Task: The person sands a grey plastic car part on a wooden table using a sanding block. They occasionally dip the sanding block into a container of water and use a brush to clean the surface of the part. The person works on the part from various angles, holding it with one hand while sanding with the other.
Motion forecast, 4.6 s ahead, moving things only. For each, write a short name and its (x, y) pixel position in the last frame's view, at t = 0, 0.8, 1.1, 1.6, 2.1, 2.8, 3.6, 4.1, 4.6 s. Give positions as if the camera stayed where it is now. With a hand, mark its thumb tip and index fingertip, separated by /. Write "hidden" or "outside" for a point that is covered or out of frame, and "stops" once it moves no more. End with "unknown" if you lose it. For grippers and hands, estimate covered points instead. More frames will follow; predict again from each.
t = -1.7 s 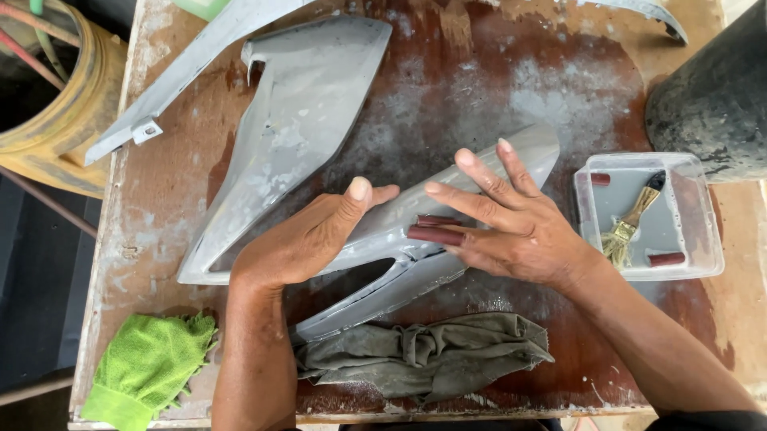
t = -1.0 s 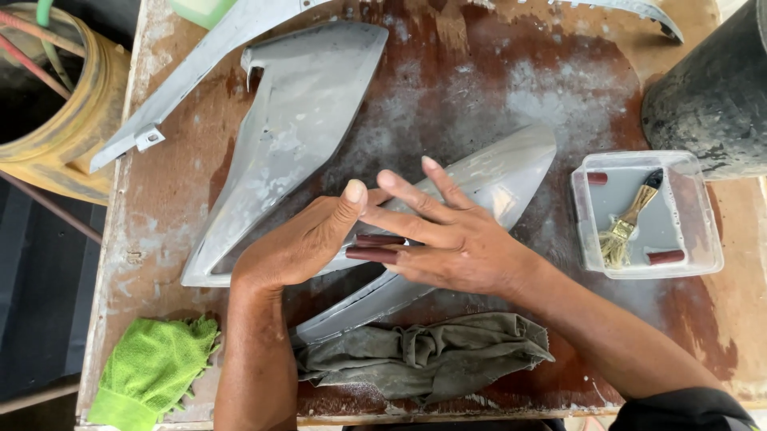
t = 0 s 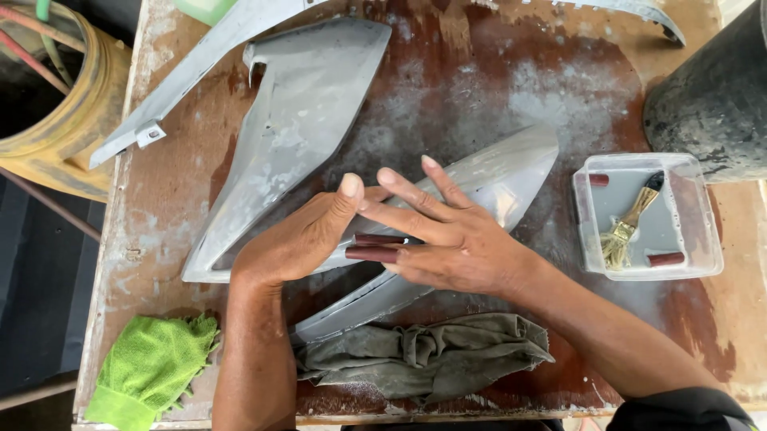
grey zigzag plastic fairing panel: (372, 227) (383, 226) (381, 228) (380, 228) (377, 229) (378, 230) (395, 228) (417, 226) (420, 225)
folded dark red sandpaper: (374, 249) (434, 235) (426, 236) (431, 233) (432, 250) (431, 249) (514, 225) (498, 223) (472, 225)
left hand: (352, 182)/(384, 193) (357, 187)/(389, 201) (350, 185)/(385, 199) (347, 186)/(382, 198) (341, 189)/(382, 200) (345, 188)/(385, 203) (352, 184)/(391, 203) (395, 224)/(390, 197) (397, 254)/(395, 195)
right hand: (394, 258)/(355, 248) (439, 247)/(430, 239) (432, 247)/(431, 241) (439, 243)/(424, 234) (440, 261)/(432, 256) (440, 257)/(428, 256) (515, 236)/(503, 223) (502, 234)/(491, 225) (478, 236)/(462, 217)

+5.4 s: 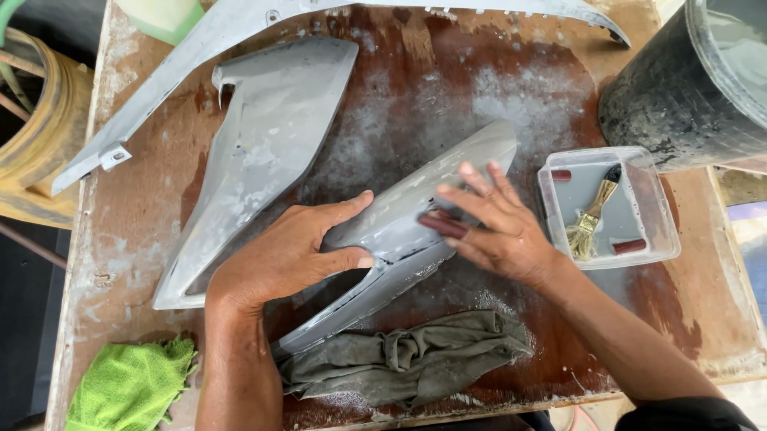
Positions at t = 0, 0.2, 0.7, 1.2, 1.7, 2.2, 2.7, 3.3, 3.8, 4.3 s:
grey zigzag plastic fairing panel: (386, 229) (385, 229) (383, 227) (361, 236) (337, 245) (314, 254) (290, 265) (294, 263) (299, 263) (328, 251)
folded dark red sandpaper: (442, 224) (459, 218) (483, 189) (410, 234) (371, 263) (357, 262) (324, 280) (336, 280) (365, 252) (403, 213)
left hand: (368, 264)/(363, 200) (364, 263)/(361, 201) (365, 264)/(360, 201) (328, 208)/(352, 210) (289, 204)/(343, 188) (261, 211)/(332, 188) (219, 215)/(312, 195) (224, 213)/(325, 192) (229, 213)/(326, 184) (237, 209)/(327, 195)
right hand: (449, 240)/(437, 227) (463, 228)/(449, 212) (481, 205)/(474, 189) (409, 245)/(410, 248) (377, 272)/(371, 272) (365, 270)/(337, 263) (334, 280)/(301, 277) (349, 280)/(320, 270) (374, 263)/(382, 270) (401, 228)/(399, 231)

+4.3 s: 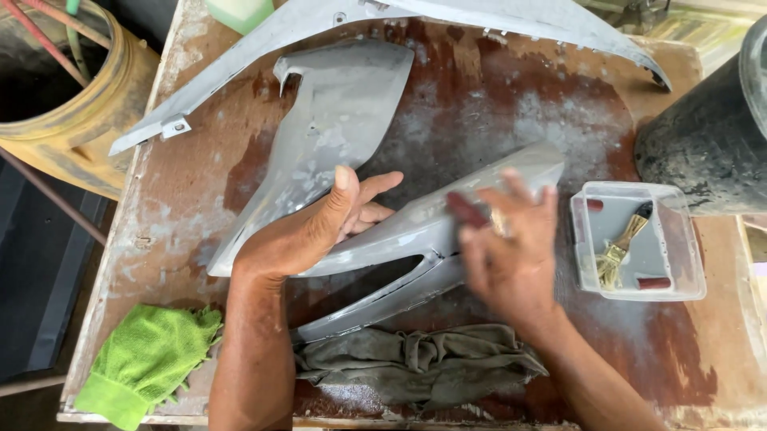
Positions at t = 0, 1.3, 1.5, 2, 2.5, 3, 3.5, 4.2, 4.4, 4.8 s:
grey zigzag plastic fairing panel: (395, 233) (464, 216) (459, 217) (455, 217) (455, 219) (455, 217) (456, 218) (463, 217) (455, 219) (446, 223)
folded dark red sandpaper: (466, 211) (553, 177) (524, 181) (510, 175) (512, 166) (511, 183) (519, 188) (551, 173) (507, 184) (522, 171)
left hand: (336, 177)/(392, 184) (465, 241)/(414, 193) (460, 249)/(419, 209) (457, 252)/(422, 219) (454, 253)/(420, 216) (457, 249)/(418, 202) (455, 250)/(421, 199) (459, 248)/(423, 196) (458, 254)/(413, 205) (466, 262)/(395, 196)
right hand: (464, 223)/(458, 228) (547, 198)/(547, 187) (528, 200)/(513, 198) (509, 194)/(513, 230) (511, 186)/(529, 221) (514, 200)/(521, 233) (521, 211)/(528, 240) (553, 189)/(548, 220) (513, 204)/(511, 223) (526, 185)/(515, 179)

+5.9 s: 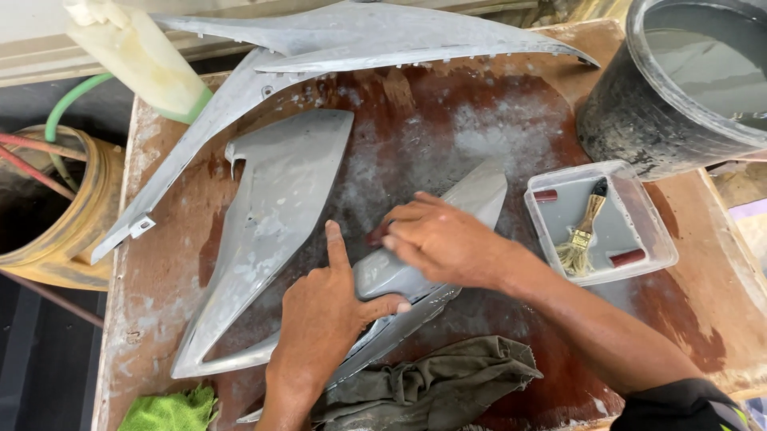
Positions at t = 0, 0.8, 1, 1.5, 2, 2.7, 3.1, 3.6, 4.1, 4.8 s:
grey zigzag plastic fairing panel: (383, 273) (393, 261) (391, 261) (391, 262) (399, 259) (404, 248) (407, 247) (412, 243) (415, 243) (418, 250)
folded dark red sandpaper: (380, 233) (479, 157) (482, 153) (511, 163) (513, 191) (464, 233) (471, 234) (463, 249) (434, 278) (487, 212)
left hand: (414, 308)/(322, 232) (418, 296)/(353, 256) (418, 296)/(353, 256) (414, 295)/(356, 256) (413, 296)/(380, 237) (433, 284)/(402, 221) (433, 281)/(407, 219) (429, 266)/(406, 219) (412, 266)/(411, 224) (415, 263)/(409, 226)
right hand: (391, 243)/(403, 259) (487, 154)/(477, 162) (492, 151)/(482, 158) (508, 173)/(515, 186) (503, 213)/(504, 203) (456, 259)/(463, 235) (459, 259)/(466, 264) (456, 274)/(464, 281) (435, 302)/(436, 290) (479, 233)/(484, 228)

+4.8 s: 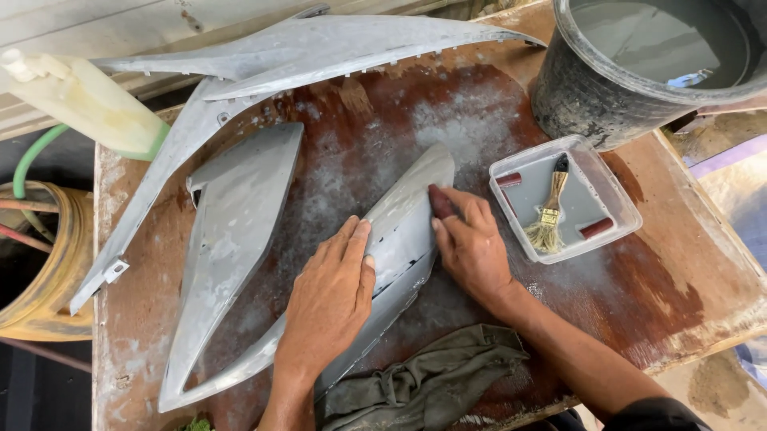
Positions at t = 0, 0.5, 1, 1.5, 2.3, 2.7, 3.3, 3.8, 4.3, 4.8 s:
grey zigzag plastic fairing panel: (383, 249) (386, 247) (386, 245) (385, 242) (336, 256) (336, 256) (336, 256) (336, 256) (336, 256) (344, 272)
folded dark red sandpaper: (440, 201) (449, 184) (445, 187) (450, 183) (538, 174) hidden hidden hidden hidden (514, 222)
wooden paintbrush with black tip: (552, 206) (552, 206) (552, 206) (552, 206) (552, 206) (552, 206) (554, 197) (595, 183) (627, 175) (366, 255)
left hand: (370, 263)/(362, 227) (384, 272)/(366, 226) (388, 270)/(365, 225) (387, 268)/(363, 226) (513, 264)/(512, 210) (541, 221)/(543, 188) (551, 224)/(527, 202) (549, 221)/(532, 195) (534, 224)/(517, 208) (306, 291)/(292, 258)
right hand: (435, 223)/(439, 217) (443, 206)/(442, 189) (439, 208)/(442, 206) (444, 206)/(444, 183) (543, 193)/(550, 192) (545, 222)/(545, 217) (545, 180)/(567, 161) (578, 168)/(595, 177) (617, 161)/(624, 168) (359, 224)/(359, 230)

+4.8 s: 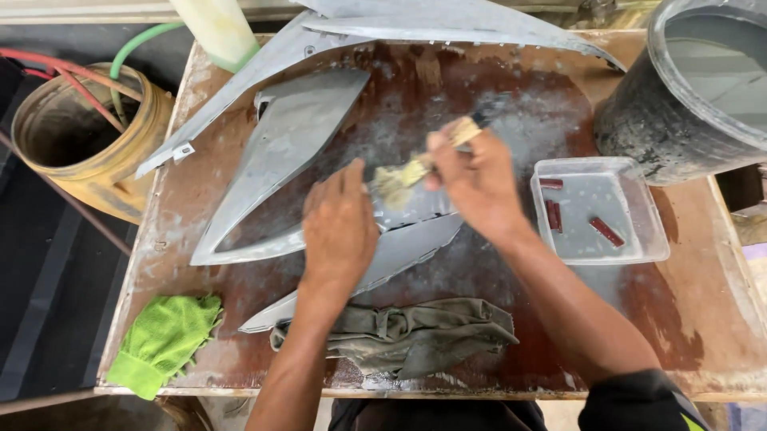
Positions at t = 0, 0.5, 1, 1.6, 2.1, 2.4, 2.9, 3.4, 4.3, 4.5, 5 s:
grey zigzag plastic fairing panel: (378, 219) (380, 211) (387, 214) (326, 234) (342, 220) (383, 208) (383, 207) (357, 219) (397, 199) (364, 208) (376, 199)
wooden paintbrush with black tip: (431, 158) (513, 118) (536, 106) (329, 195) (182, 229) (249, 228) (229, 202) (312, 102) (520, 133) (560, 118) (633, 168)
left hand: (358, 194)/(357, 162) (424, 219)/(395, 173) (435, 220)/(416, 165) (279, 205)/(280, 176) (114, 253)/(165, 222) (197, 226)/(197, 220) (149, 228)/(190, 205) (228, 201)/(217, 203) (410, 209)/(384, 171) (445, 199)/(425, 156) (490, 172)/(472, 128)
right hand: (431, 138)/(427, 146) (514, 105)/(518, 111) (533, 98)/(542, 104) (333, 186)/(340, 185) (185, 229)/(200, 218) (249, 225)/(263, 213) (242, 197)/(246, 189) (321, 95)/(322, 96) (514, 128)/(523, 133) (553, 113)/(558, 115) (623, 168)/(626, 169)

